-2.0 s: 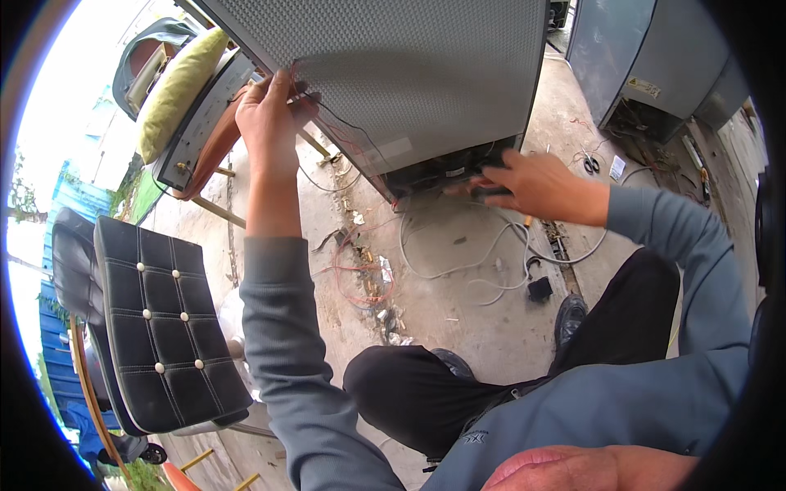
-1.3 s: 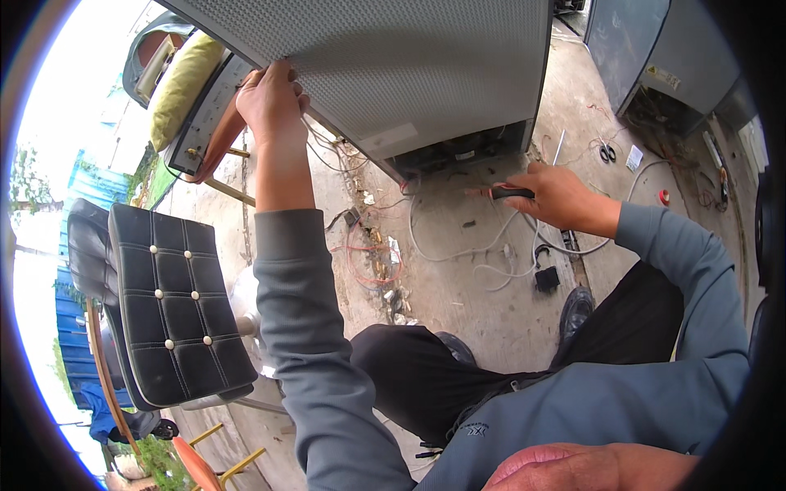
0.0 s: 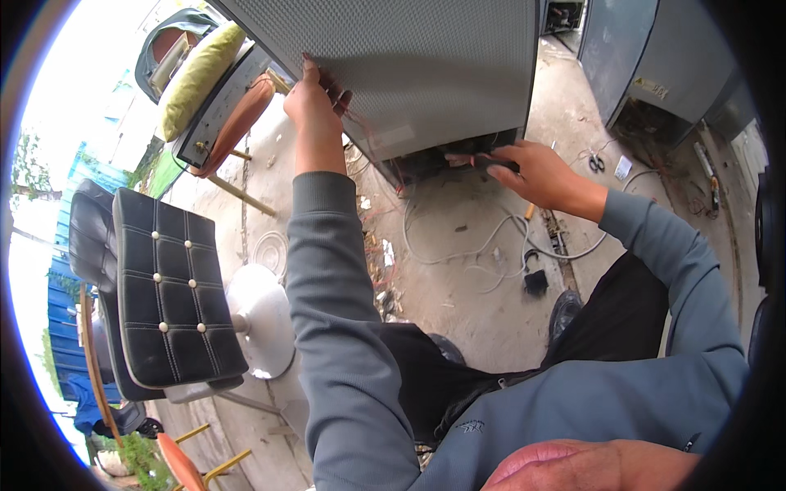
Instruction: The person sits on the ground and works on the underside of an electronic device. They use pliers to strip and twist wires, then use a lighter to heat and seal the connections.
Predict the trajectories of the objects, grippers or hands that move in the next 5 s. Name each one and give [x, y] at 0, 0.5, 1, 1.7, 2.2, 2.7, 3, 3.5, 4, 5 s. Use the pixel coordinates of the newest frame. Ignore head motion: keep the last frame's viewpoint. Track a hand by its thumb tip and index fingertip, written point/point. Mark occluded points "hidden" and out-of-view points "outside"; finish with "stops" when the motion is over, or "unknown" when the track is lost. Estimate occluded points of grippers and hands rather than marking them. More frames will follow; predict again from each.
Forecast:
red and black handled pliers: [479, 161] [327, 55] [328, 104] [310, 86] [323, 81] [388, 114] [483, 147] [485, 145] [546, 162] [569, 164]
bundle of thin red, blue and black wires: [332, 86] [319, 62] [319, 67] [322, 72] [325, 77] [322, 87] [327, 111] [322, 108] [316, 121] [296, 144]
left hand: [309, 62]/[322, 74] [315, 63]/[331, 69] [321, 72]/[335, 77] [321, 73]/[334, 75] [320, 75]/[334, 77] [303, 82]/[314, 78] [298, 66]/[304, 64] [298, 63]/[305, 64] [288, 67]/[294, 66] [288, 70]/[284, 72]
right hand: [497, 169]/[498, 157] [362, 58]/[363, 36] [356, 77]/[352, 96] [348, 92]/[353, 65] [357, 89]/[361, 64] [430, 124]/[429, 94] [515, 162]/[514, 142] [514, 163]/[515, 145] [564, 174]/[568, 167] [580, 177]/[584, 172]

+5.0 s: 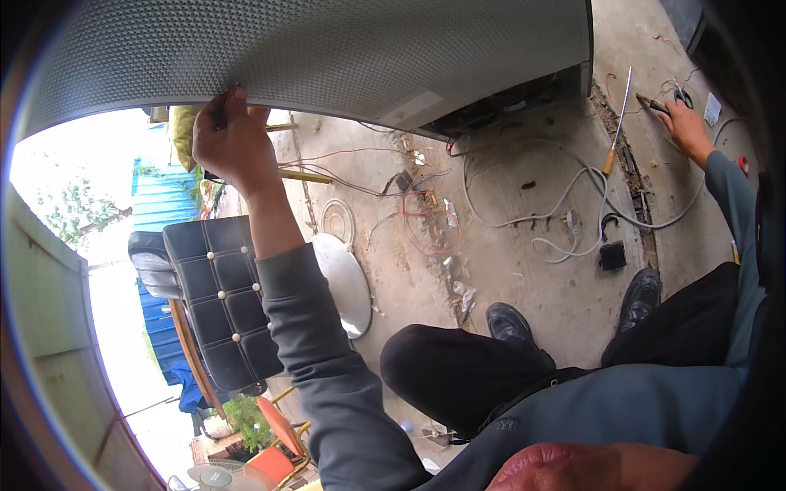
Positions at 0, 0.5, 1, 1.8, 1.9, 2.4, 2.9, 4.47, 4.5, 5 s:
red and black handled pliers: [653, 106] [657, 110] [654, 119] stops
bundle of thin red, blue and black wires: [285, 164] [303, 127] [310, 124] [317, 100] [330, 98] [404, 115] [419, 124] [416, 131] [417, 130] [458, 153]
left hand: [238, 90]/[237, 92] [243, 74]/[248, 79] [240, 75]/[247, 79] [313, 100]/[331, 87] [326, 96]/[344, 87] [403, 111]/[422, 117] [414, 118]/[424, 121] [411, 128]/[417, 126] [412, 127]/[417, 126] [483, 186]/[473, 181]
right hand: [665, 115]/[669, 109] [666, 128]/[673, 125] [664, 143]/[672, 128] [631, 131]/[637, 123] [604, 130]/[612, 121] [426, 133]/[438, 131] [482, 164]/[489, 159] [503, 131]/[505, 127] [502, 131]/[503, 126] [519, 168]/[521, 165]

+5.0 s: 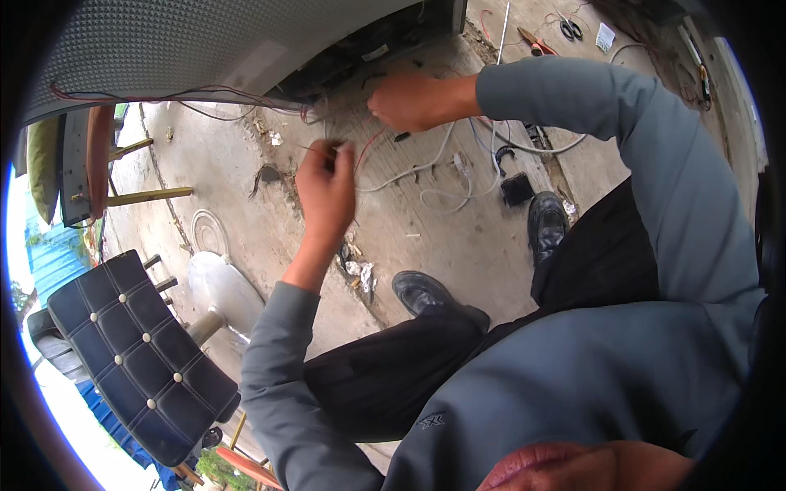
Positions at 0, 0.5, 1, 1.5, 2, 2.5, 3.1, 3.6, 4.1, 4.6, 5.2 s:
black-handled scissors: [570, 28] [570, 28] [570, 28] [570, 35] [570, 42] [570, 49] [486, 180] [478, 163] [489, 186] [481, 152] [480, 157]
bundle of thin red, blue and black wires: [313, 115] [394, 142] [426, 143] [432, 135] [412, 156] [414, 159] [407, 151] [418, 153] [414, 148] [425, 162] [450, 138]
left hand: [348, 144]/[336, 143] [410, 203]/[392, 189] [424, 143]/[419, 153] [413, 142]/[412, 145] [408, 158]/[409, 160] [411, 159]/[412, 166] [402, 152]/[405, 157] [415, 156]/[418, 160] [412, 155]/[417, 156] [420, 169]/[426, 170] [452, 140]/[452, 143]
right hand: [388, 117]/[390, 115] [435, 126]/[435, 125] [449, 144]/[453, 147] [574, 46]/[572, 41] [555, 29]/[561, 26] [570, 53]/[579, 52] [481, 193]/[468, 182] [472, 168]/[452, 169] [479, 186]/[458, 191] [474, 159]/[453, 155] [474, 172]/[459, 160]

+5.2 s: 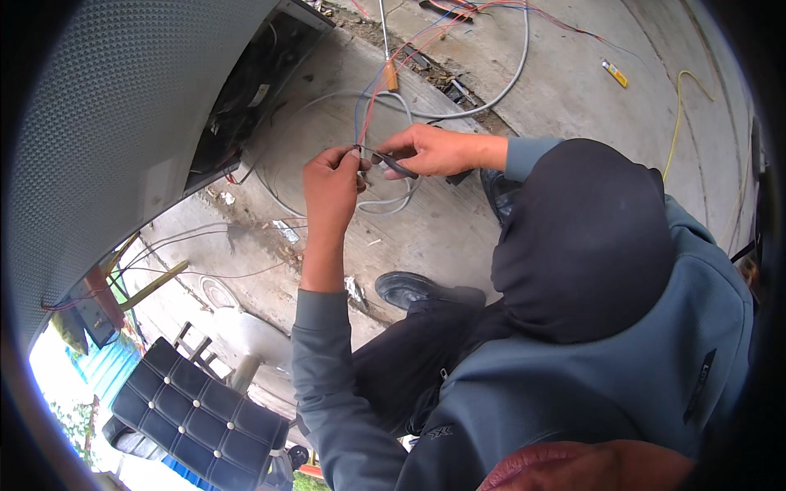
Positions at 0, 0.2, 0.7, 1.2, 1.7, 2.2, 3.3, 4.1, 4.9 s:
black-handled scissors: [389, 161] [393, 167] [402, 176] [397, 126] [336, 150] [256, 246] [259, 267] [256, 263] [255, 258]
bundle of thin red, blue and black wires: [357, 150] [360, 152] [295, 240] [225, 254] [197, 247] [160, 256] [164, 262] [166, 260] [164, 253]
left hand: [357, 153]/[363, 152] [358, 154]/[365, 157] [368, 165]/[373, 169] [312, 172]/[314, 160] [294, 167]/[293, 156] [225, 249]/[227, 243] [236, 269]/[237, 270] [231, 265]/[239, 270] [228, 262]/[235, 268]
right hand: [388, 179]/[376, 167] [390, 181]/[380, 171] [401, 191]/[392, 184] [393, 143]/[396, 130] [333, 171]/[345, 145] [258, 261]/[250, 239] [267, 281]/[254, 262] [269, 270]/[254, 258] [265, 262]/[250, 253]

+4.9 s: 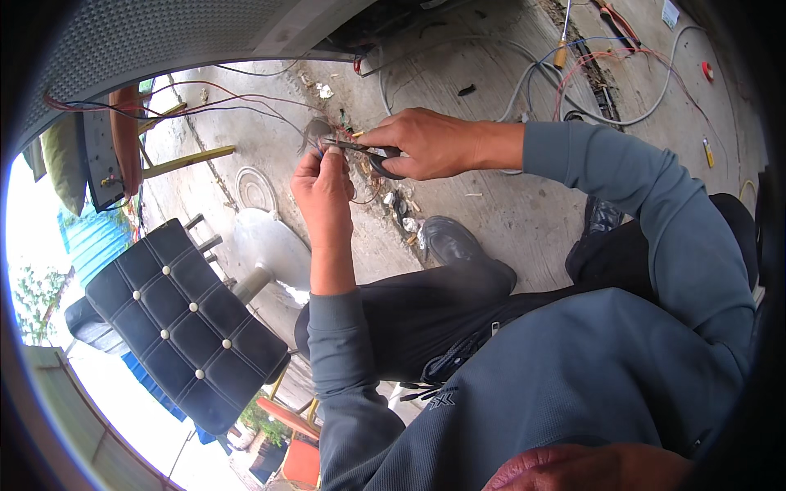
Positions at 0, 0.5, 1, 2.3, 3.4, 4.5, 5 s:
black-handled scissors: [373, 155] [377, 151] [382, 146] stops
bundle of thin red, blue and black wires: [252, 106] [251, 112] [254, 116] [263, 103] [266, 96] [284, 96] [286, 94]
left hand: [333, 146]/[339, 157] [340, 146]/[339, 149] [342, 141]/[343, 140] [342, 130]/[344, 135] [342, 133]/[350, 141] [348, 131]/[346, 136] [353, 127]/[345, 136]
right hand: [386, 163]/[367, 147] [391, 161]/[376, 150] [390, 156]/[372, 144] [388, 156]/[373, 140] [393, 154]/[375, 136] [384, 154]/[375, 148] [372, 153]/[377, 157]

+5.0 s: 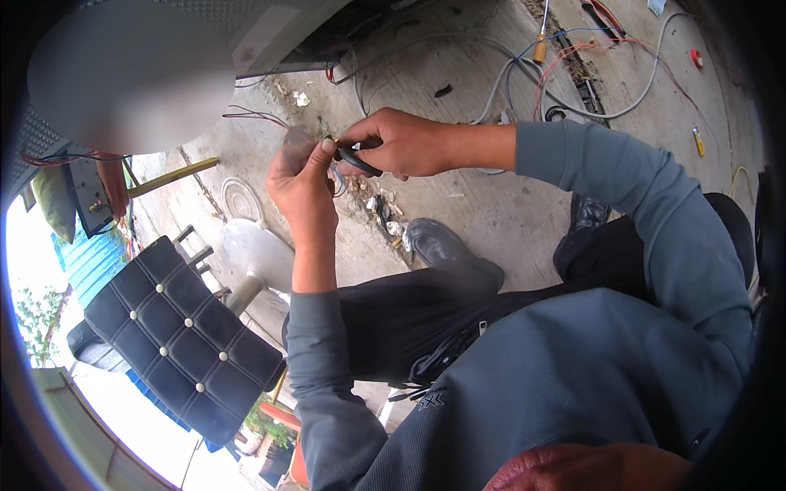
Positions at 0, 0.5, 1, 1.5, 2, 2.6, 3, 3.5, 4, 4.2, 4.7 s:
black-handled scissors: [354, 157] [359, 110] [359, 154] [359, 151] [356, 149] [358, 148] [358, 149] [359, 150] [359, 149] [357, 151] [357, 144]
bundle of thin red, blue and black wires: [255, 114] [250, 130] [238, 126] [238, 126] [238, 128] [238, 118] [238, 116] [239, 109] [262, 110] [262, 108] [259, 100]
left hand: [325, 142]/[318, 151] [309, 146]/[312, 135] [322, 147]/[340, 151] [320, 149]/[337, 151] [315, 143]/[328, 142] [317, 143]/[326, 145] [317, 144]/[329, 148] [313, 144]/[324, 154] [312, 144]/[323, 153] [308, 142]/[318, 149] [304, 143]/[312, 153]
right hand: [343, 169]/[350, 170] [349, 129]/[357, 119] [367, 165]/[349, 147] [361, 167]/[345, 156] [362, 163]/[352, 152] [366, 160]/[352, 148] [368, 161]/[353, 149] [371, 164]/[353, 148] [372, 162]/[353, 147] [360, 166]/[347, 157] [346, 147]/[345, 167]

